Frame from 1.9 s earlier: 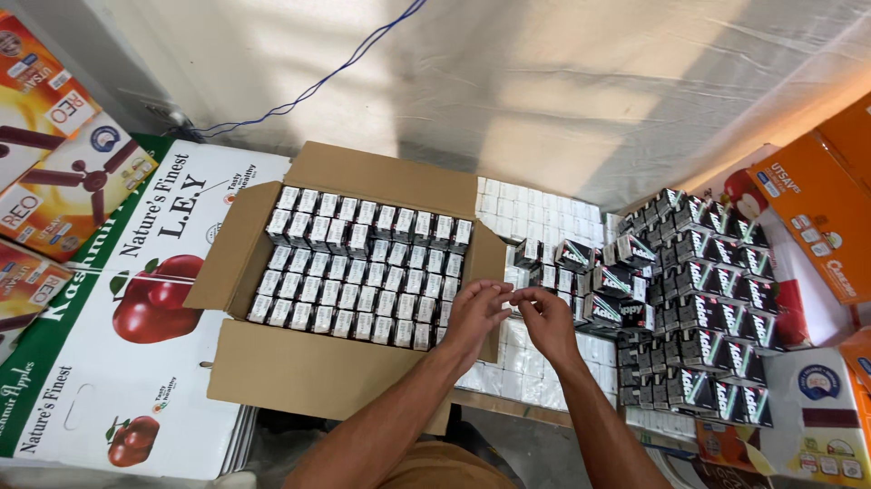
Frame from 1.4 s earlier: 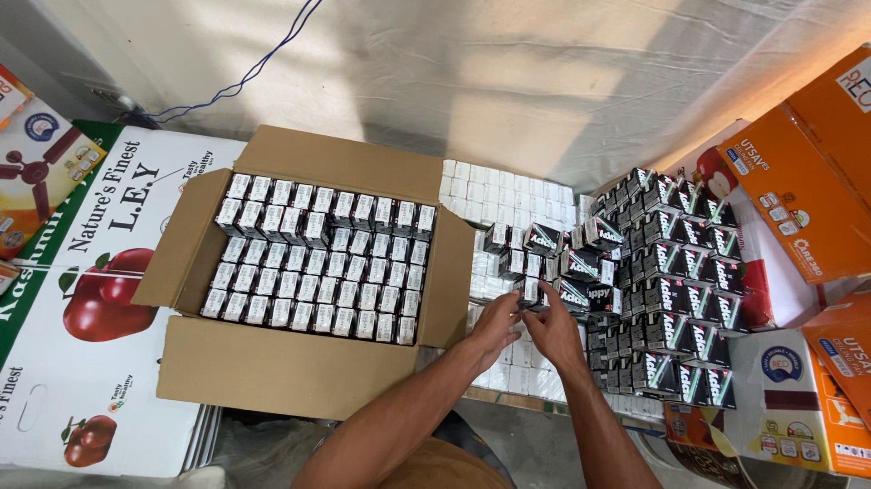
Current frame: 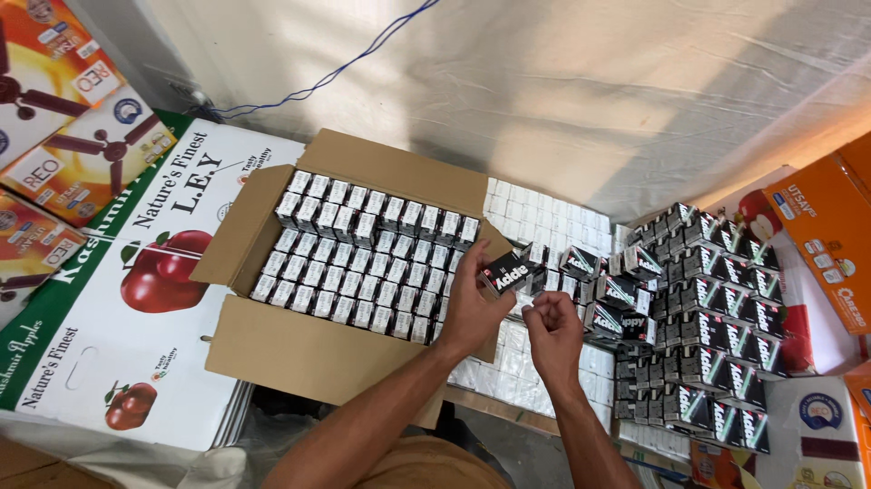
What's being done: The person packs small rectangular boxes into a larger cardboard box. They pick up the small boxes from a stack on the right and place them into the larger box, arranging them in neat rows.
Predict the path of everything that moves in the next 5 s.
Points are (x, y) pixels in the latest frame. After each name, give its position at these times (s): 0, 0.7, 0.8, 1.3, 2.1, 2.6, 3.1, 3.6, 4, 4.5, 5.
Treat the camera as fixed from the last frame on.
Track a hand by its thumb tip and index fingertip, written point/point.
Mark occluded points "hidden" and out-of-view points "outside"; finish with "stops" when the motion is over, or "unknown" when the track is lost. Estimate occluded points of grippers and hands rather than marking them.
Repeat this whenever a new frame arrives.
small black and white Addy box: (506, 273) (429, 245) (420, 241) (380, 227) stops
small black and white Addy box: (538, 255) (538, 255) (538, 255) (538, 255) (538, 255) (534, 252) (531, 268) (551, 248) (479, 227) hidden hidden
left hand: (511, 294)/(488, 240) (371, 241)/(395, 203) (374, 237)/(396, 202) (381, 236)/(389, 228) (507, 282)/(511, 262) (531, 239)/(533, 247) (531, 261)/(538, 276) (550, 257)/(541, 242) (465, 245)/(468, 200) (401, 242)/(406, 227) (394, 241)/(402, 223)
right hand: (529, 312)/(535, 303) (364, 275)/(383, 241) (362, 275)/(386, 239) (368, 281)/(391, 241) (520, 282)/(527, 266) (535, 264)/(545, 224) (527, 306)/(525, 273) (531, 316)/(531, 294) (454, 311)/(465, 289) (391, 252)/(398, 240) (389, 249)/(403, 238)

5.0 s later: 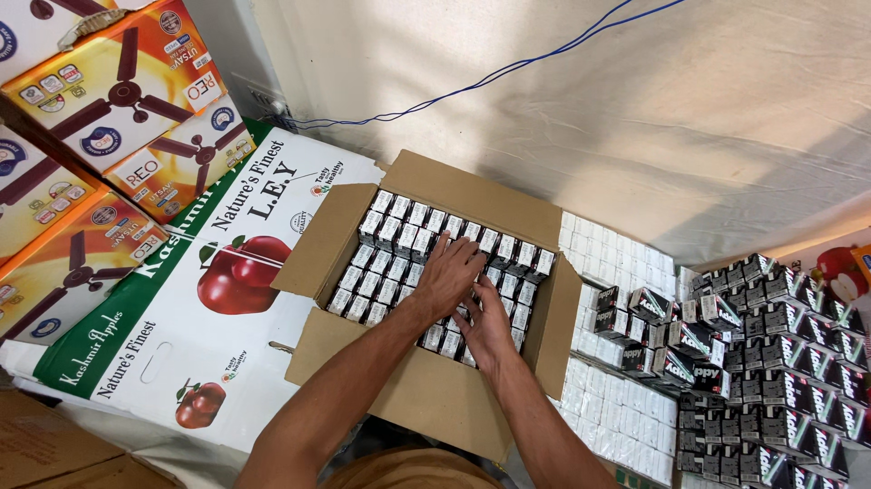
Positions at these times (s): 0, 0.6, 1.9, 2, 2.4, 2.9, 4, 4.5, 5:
small black and white Addy box: (649, 306) (649, 306) (644, 306) (639, 304) (639, 297) (585, 272) (490, 270) stops
left hand: (471, 272)/(482, 255) (473, 276)/(483, 259) (635, 288)/(629, 301) (637, 286)/(631, 298) (637, 295)/(618, 285) (588, 275)/(573, 268) (454, 267)/(463, 279) (491, 293)/(496, 294) (598, 325)/(603, 327)
right hand: (473, 283)/(480, 270) (474, 291)/(483, 272) (643, 319)/(652, 289) (640, 318)/(652, 285) (642, 312)/(652, 284) (590, 294)/(605, 260) (491, 289)/(493, 260) (516, 296)/(523, 272) (611, 331)/(614, 318)

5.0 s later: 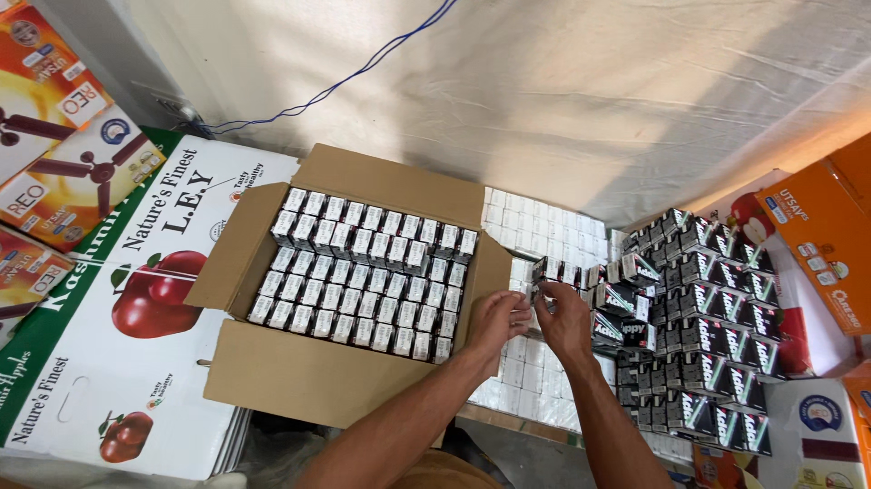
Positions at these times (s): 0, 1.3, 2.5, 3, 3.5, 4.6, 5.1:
small black and white Addy box: (546, 270) (524, 264) (438, 259) stops
small black and white Addy box: hidden hidden hidden hidden (571, 270) (531, 246) (456, 264)
left hand: (517, 295)/(523, 296) (484, 251)/(507, 254) (393, 261)/(420, 269) (425, 274)/(440, 280) (523, 279)/(531, 277) (509, 262)/(516, 255) (409, 275)/(413, 276)
right hand: (539, 299)/(541, 286) (517, 278)/(543, 250) (436, 277)/(441, 250) (493, 271)/(495, 255) (564, 266)/(570, 248) (525, 259)/(533, 227) (449, 277)/(448, 246)

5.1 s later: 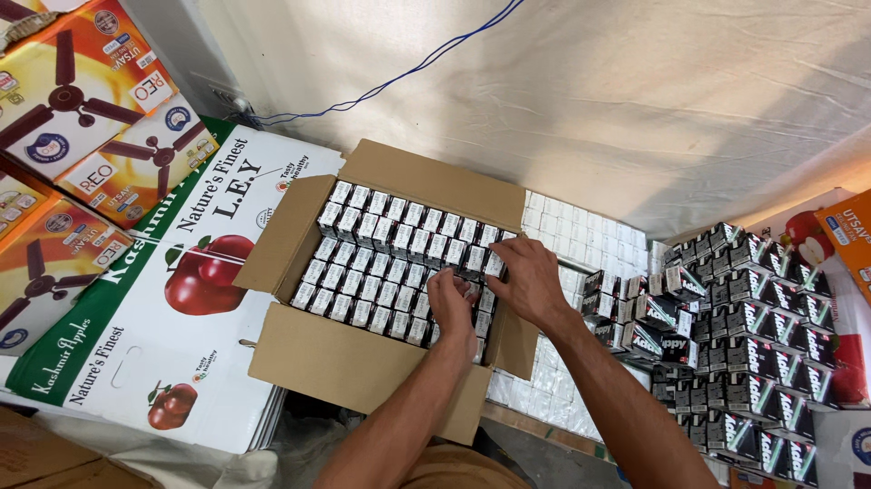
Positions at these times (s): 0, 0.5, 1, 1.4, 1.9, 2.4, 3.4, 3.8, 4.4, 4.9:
small black and white Addy box: hidden (656, 314) (656, 314) (656, 314) (660, 309) (611, 299) (324, 242) stops
left hand: (448, 272)/(451, 273) (445, 264)/(444, 269) (510, 279)/(514, 289) (606, 313)/(607, 310) (663, 297)/(644, 297) (601, 326)/(615, 281) (306, 248)/(327, 230) (309, 239)/(318, 224) (392, 246)/(402, 223) (548, 324)/(558, 315)
right hand: (488, 277)/(489, 246) (490, 281)/(489, 250) (536, 289)/(537, 273) (633, 336)/(647, 323) (645, 317)/(685, 303) (618, 296)/(639, 287) (320, 275)/(336, 252) (317, 276)/(328, 249) (431, 282)/(435, 248) (567, 334)/(574, 309)

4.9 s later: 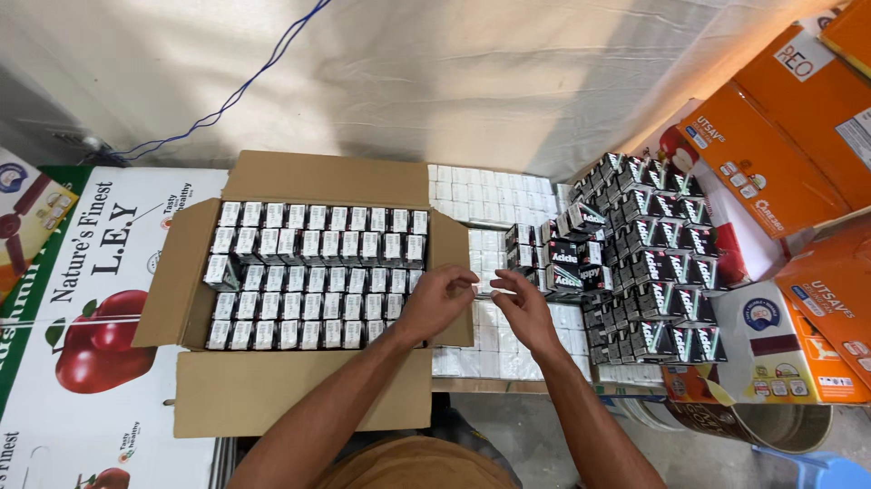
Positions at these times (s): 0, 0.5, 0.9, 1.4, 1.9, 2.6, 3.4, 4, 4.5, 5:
small black and white Addy box: (585, 219) (585, 219) (587, 215) (559, 218) (396, 255) (267, 271) (250, 272) (243, 263) stops
small black and white Addy box: hidden hidden hidden hidden hidden (560, 250) (560, 250) (560, 250) (560, 250) (576, 219)
left hand: (473, 292)/(481, 280) (570, 243)/(565, 211) (585, 228)/(573, 195) (560, 229)/(548, 200) (391, 264)/(390, 227) (267, 288)/(271, 257) (252, 281)/(257, 248) (349, 264)/(353, 239) (499, 278)/(503, 269) (569, 234)/(564, 201)
right hand: (495, 295)/(496, 270) (597, 236)/(616, 216) (600, 228)/(622, 209) (573, 241)/(590, 215) (419, 289)/(432, 248) (256, 329)/(257, 284) (221, 340)/(227, 298) (322, 356)/(310, 349) (517, 294)/(511, 278) (589, 237)/(607, 218)

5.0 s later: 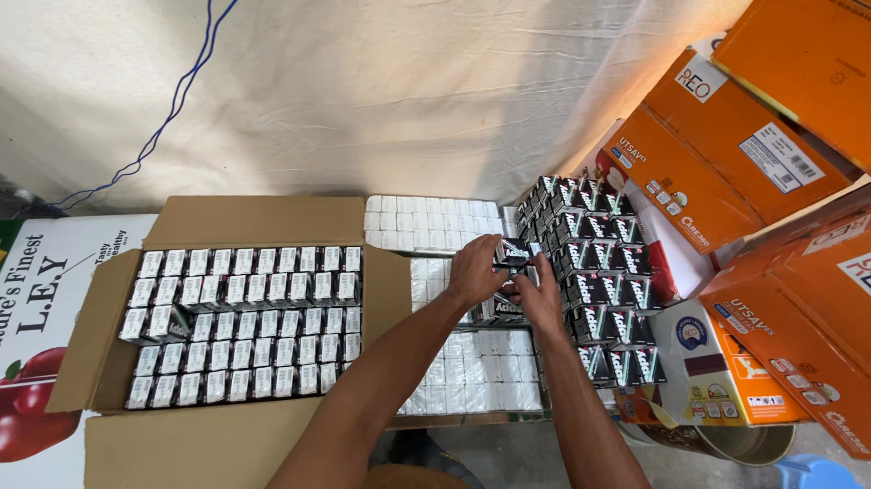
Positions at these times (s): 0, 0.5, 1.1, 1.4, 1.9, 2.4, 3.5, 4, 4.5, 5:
small black and white Addy box: (513, 254) (519, 253) (406, 282) (306, 308) (189, 331) stops
left hand: (506, 270)/(501, 236) (510, 266)/(511, 222) (397, 305)/(390, 237) (294, 328)/(277, 263) (191, 348)/(192, 295) (184, 344)/(181, 318) (255, 332)/(266, 301) (438, 355)/(447, 334) (501, 330)/(493, 297) (492, 331)/(492, 306)
right hand: (520, 275)/(541, 253) (520, 269)/(535, 244) (431, 298)/(429, 276) (337, 328)/(335, 308) (184, 376)/(203, 339) (178, 380)/(194, 336) (299, 353)/(297, 322) (464, 350)/(466, 330) (511, 342)/(532, 322) (510, 342)/(521, 328)

